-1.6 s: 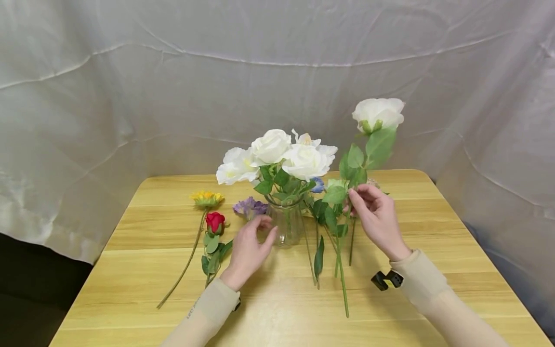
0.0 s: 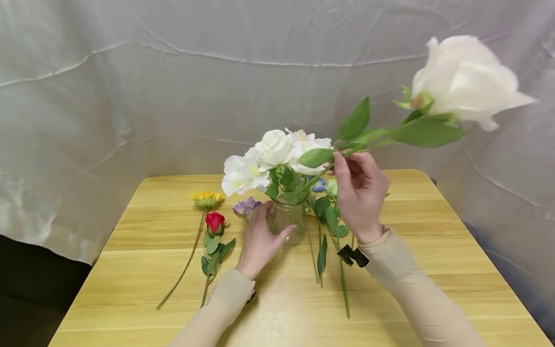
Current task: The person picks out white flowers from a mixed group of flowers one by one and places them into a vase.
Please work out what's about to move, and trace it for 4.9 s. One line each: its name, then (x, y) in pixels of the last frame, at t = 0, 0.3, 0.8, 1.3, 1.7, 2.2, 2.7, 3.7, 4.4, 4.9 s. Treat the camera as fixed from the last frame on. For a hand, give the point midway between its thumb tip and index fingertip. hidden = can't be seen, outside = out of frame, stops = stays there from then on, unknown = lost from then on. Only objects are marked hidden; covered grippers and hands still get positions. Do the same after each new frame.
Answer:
large white rose with leafy stem: (388, 134) (356, 138) (326, 151) (325, 159) (334, 153) (311, 164) (329, 181) (328, 175) (335, 178) (330, 182)
right hand: (338, 157) (319, 168) (301, 181) (297, 187) (302, 182) (297, 195) (298, 198) (308, 194) (311, 202) (303, 211)

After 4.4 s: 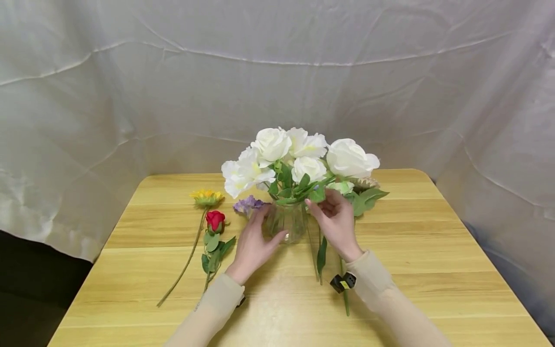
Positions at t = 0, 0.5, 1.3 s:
right hand: (311, 200) (303, 209) unknown

